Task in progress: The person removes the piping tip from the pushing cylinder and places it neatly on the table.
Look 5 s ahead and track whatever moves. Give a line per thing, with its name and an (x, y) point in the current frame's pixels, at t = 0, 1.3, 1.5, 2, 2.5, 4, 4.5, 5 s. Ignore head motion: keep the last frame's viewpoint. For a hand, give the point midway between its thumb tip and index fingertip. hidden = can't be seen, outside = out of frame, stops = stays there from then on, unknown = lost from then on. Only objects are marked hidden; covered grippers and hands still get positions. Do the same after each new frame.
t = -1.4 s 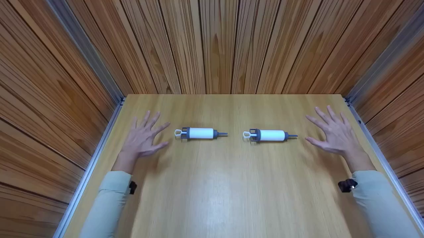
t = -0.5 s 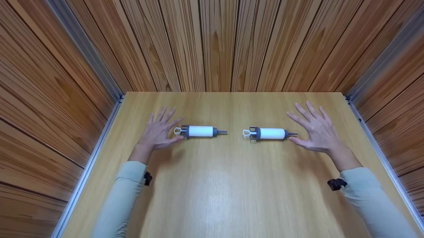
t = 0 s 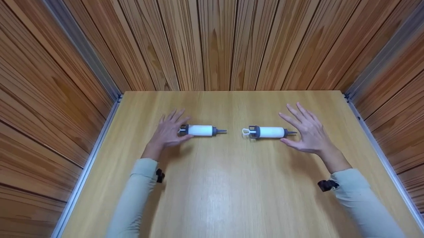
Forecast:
white piping cylinder with plunger: (198, 130) (198, 130) (198, 130) (199, 130) (199, 129) (209, 131) (213, 133) (217, 136)
grey piping tip with screw collar: (217, 131) (217, 131) (217, 131) (218, 131) (217, 129) (230, 132) (235, 133) (240, 136)
left hand: (195, 127) (203, 130) (203, 130) (202, 131) (201, 130) (211, 132) (216, 134) (220, 137)
right hand: (283, 127) (285, 129) (285, 129) (286, 130) (286, 128) (271, 133) (266, 136) (260, 139)

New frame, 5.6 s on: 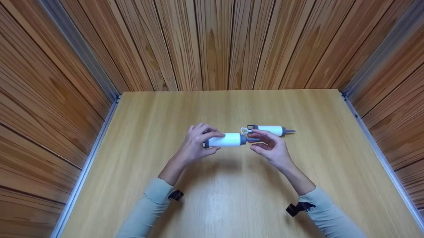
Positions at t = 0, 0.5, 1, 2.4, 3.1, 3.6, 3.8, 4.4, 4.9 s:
white piping cylinder with plunger: (223, 139) (227, 144) (228, 145) stops
grey piping tip with screw collar: (246, 140) (252, 144) (254, 146) stops
left hand: (225, 142) (230, 146) (231, 148) stops

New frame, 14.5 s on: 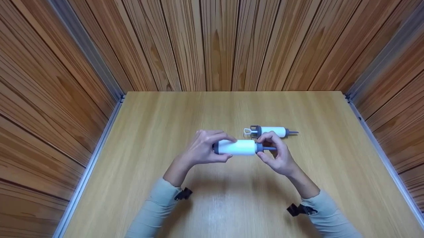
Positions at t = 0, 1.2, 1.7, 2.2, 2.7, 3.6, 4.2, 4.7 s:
white piping cylinder with plunger: (234, 147) (234, 147) (234, 147) (234, 146) (232, 145) (224, 141) (217, 141) (211, 142)
left hand: (237, 149) (237, 149) (236, 149) (236, 148) (234, 147) (226, 144) (219, 143) (213, 143)

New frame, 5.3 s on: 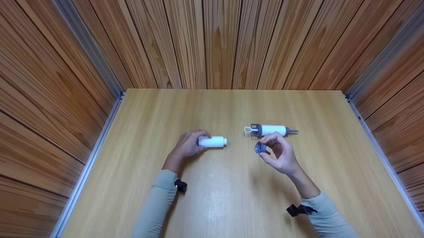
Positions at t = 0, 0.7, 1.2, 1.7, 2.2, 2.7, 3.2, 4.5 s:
grey piping tip with screw collar: (261, 148) (262, 147) (261, 146) (262, 145) (260, 144) (258, 144) (254, 145) (247, 144)
left hand: (212, 143) (213, 144) (214, 141) (216, 138) (224, 139) (230, 139) (238, 142) (246, 143)
right hand: (265, 149) (265, 148) (264, 147) (264, 145) (262, 145) (259, 145) (255, 145) (247, 143)

